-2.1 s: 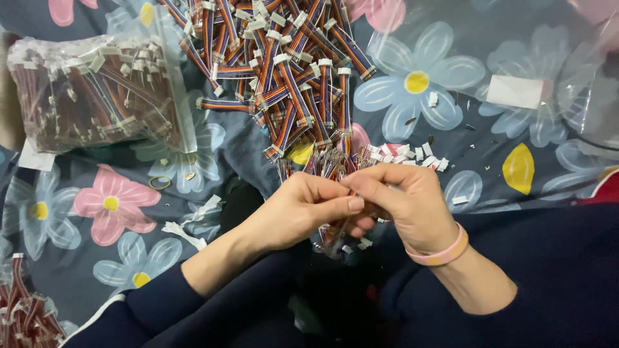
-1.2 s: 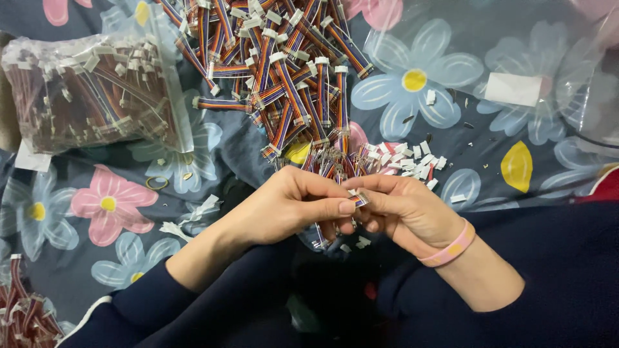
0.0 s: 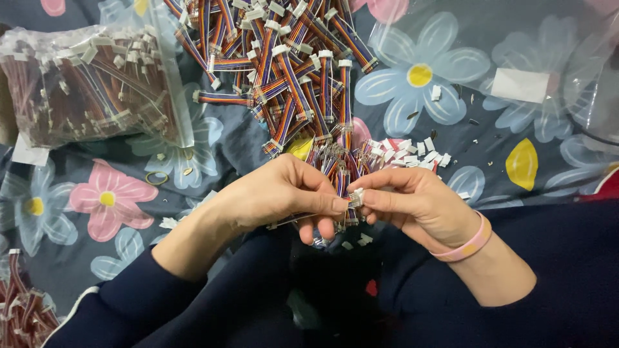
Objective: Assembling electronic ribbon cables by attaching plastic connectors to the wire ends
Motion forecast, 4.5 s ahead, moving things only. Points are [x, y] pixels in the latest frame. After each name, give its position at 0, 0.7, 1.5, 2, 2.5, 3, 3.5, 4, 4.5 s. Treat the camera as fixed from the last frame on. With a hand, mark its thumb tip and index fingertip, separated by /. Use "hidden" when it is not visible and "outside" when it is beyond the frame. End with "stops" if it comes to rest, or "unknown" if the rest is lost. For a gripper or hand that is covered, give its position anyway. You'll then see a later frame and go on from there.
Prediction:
multicolored ribbon cable: [309, 214] [311, 214] [319, 201] [322, 193] [319, 191] [292, 82] stops
multicolored ribbon cable: hidden hidden hidden hidden hidden hidden hidden [360, 172] [334, 171]
white plastic connector: [357, 197] [360, 201] [352, 191] [355, 186] [350, 186] [293, 45] stops
left hand: [343, 211]/[343, 219] [348, 212]/[343, 219] [346, 199]/[345, 222] [342, 193]/[340, 196] [338, 194]/[342, 204] [335, 181]/[333, 177] [342, 197]/[341, 206] [359, 189]/[364, 184] [337, 148]/[356, 149]
right hand: [365, 198]/[353, 185] [366, 202]/[356, 191] [351, 194]/[351, 182] [355, 190]/[354, 180] [349, 191]/[349, 179] [361, 206]/[371, 211] [368, 202]/[368, 200] [355, 197]/[364, 207] [344, 205]/[341, 207]

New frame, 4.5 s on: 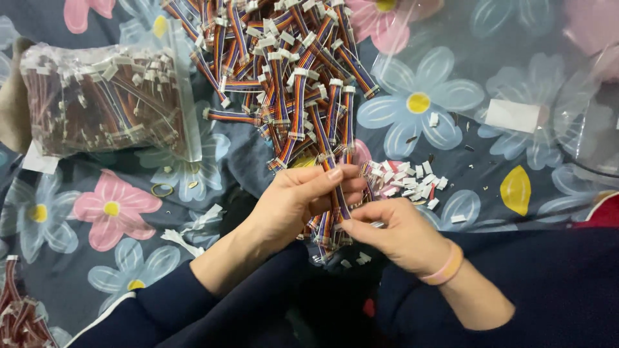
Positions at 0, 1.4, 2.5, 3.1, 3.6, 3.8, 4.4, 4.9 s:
multicolored ribbon cable: [337, 191] [346, 197] [320, 231] [319, 231] [318, 234] [318, 233] [327, 219] [326, 216]
white plastic connector: hidden [376, 194] [363, 216] [363, 218] [362, 220] [360, 220] [357, 216] [357, 212]
left hand: [341, 170]/[358, 172] [355, 186]/[362, 191] [349, 230]/[349, 238] [351, 232]/[347, 239] [352, 233]/[347, 240] [349, 232]/[345, 239] [354, 229]/[351, 242] [350, 224]/[354, 232]
right hand: [345, 225]/[342, 227] [375, 195]/[357, 171] [368, 222]/[358, 208] [367, 223]/[356, 207] [366, 223]/[356, 210] [365, 224]/[357, 209] [355, 218]/[355, 206] [357, 215]/[357, 203]

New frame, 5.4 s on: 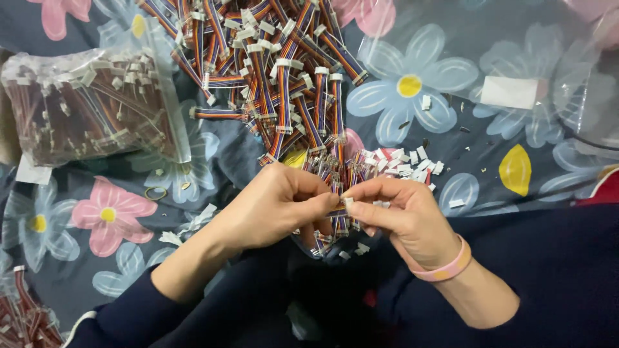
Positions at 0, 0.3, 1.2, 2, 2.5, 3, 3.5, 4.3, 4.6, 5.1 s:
multicolored ribbon cable: [315, 205] [319, 206] [293, 102] [300, 103] stops
multicolored ribbon cable: hidden hidden hidden [322, 194] [326, 166] [335, 226] [334, 200] [328, 223] [310, 227] [312, 223]
white plastic connector: [348, 202] [351, 201] [272, 74] [276, 80] stops
white plastic connector: hidden hidden hidden hidden hidden hidden [363, 196] [351, 207] stops
left hand: [336, 207]/[339, 222] [335, 209]/[337, 228] [281, 138]/[274, 115] [328, 187]/[329, 192] [347, 191]/[360, 189] [357, 211]/[363, 221] [344, 184]/[353, 187] [348, 228]/[356, 229] [337, 225]/[335, 234] [342, 227]/[337, 232]
right hand: [349, 207]/[347, 195] [349, 203]/[349, 190] [370, 172]/[370, 176] [332, 216]/[323, 233] [337, 204]/[341, 211] [354, 187]/[342, 192] [359, 188]/[341, 167] [351, 216]/[335, 193] [360, 214]/[349, 199] [358, 215]/[348, 201]

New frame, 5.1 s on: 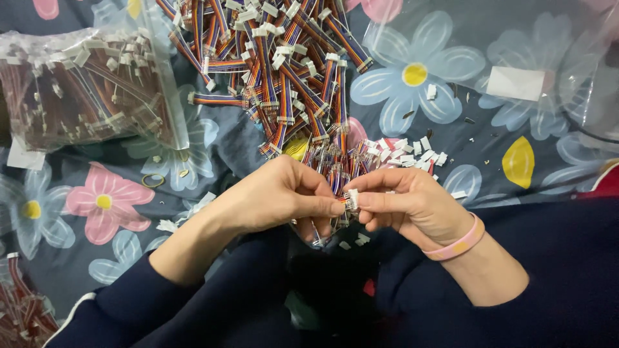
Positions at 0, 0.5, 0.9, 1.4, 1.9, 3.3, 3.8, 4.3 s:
multicolored ribbon cable: [313, 210] [313, 208] [316, 201] [319, 195] hidden [268, 83] stops
multicolored ribbon cable: hidden hidden hidden hidden hidden hidden [347, 178] [329, 174]
white plastic connector: [353, 199] [349, 200] [347, 197] [350, 190] hidden [265, 45] stops
handful of white plastic connectors: [414, 156] [414, 156] [414, 156] [414, 156] hidden [460, 169] hidden hidden
left hand: [344, 214]/[339, 219] [341, 209]/[338, 215] [342, 201]/[336, 216] [338, 198]/[336, 219] [326, 155]/[336, 168] [327, 208]/[321, 187] [330, 172]/[333, 176] [327, 153]/[346, 151]
right hand: [360, 202]/[350, 189] [353, 201]/[347, 187] [346, 200]/[346, 189] [348, 191]/[347, 180] [366, 160]/[369, 147] [448, 127]/[432, 125] [367, 193]/[362, 204] [340, 203]/[334, 205]

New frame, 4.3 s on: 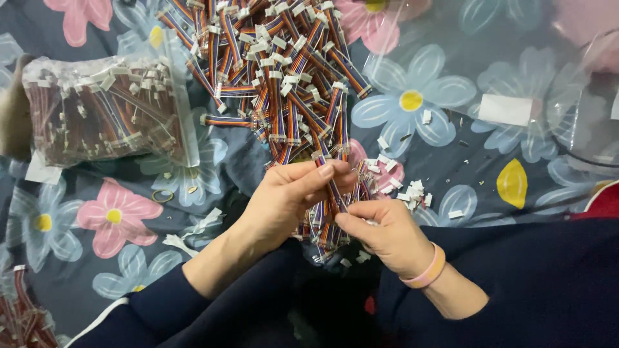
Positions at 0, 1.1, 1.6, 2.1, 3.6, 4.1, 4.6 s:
multicolored ribbon cable: [333, 189] [353, 211] [335, 211] [335, 212] [321, 215] [324, 209] [327, 205]
handful of white plastic connectors: hidden hidden [383, 218] [382, 216] [388, 203] stops
left hand: [332, 170]/[349, 169] [359, 203]/[358, 212] [353, 215]/[363, 215] [352, 214]/[362, 214] [348, 215]/[342, 223] [349, 215]/[351, 226] [344, 206]/[344, 224]
right hand: [343, 218]/[337, 220] [359, 183]/[349, 183] [363, 199]/[345, 184] [355, 211]/[344, 199] [360, 213]/[353, 196] [351, 208]/[351, 194] [355, 210]/[353, 196]

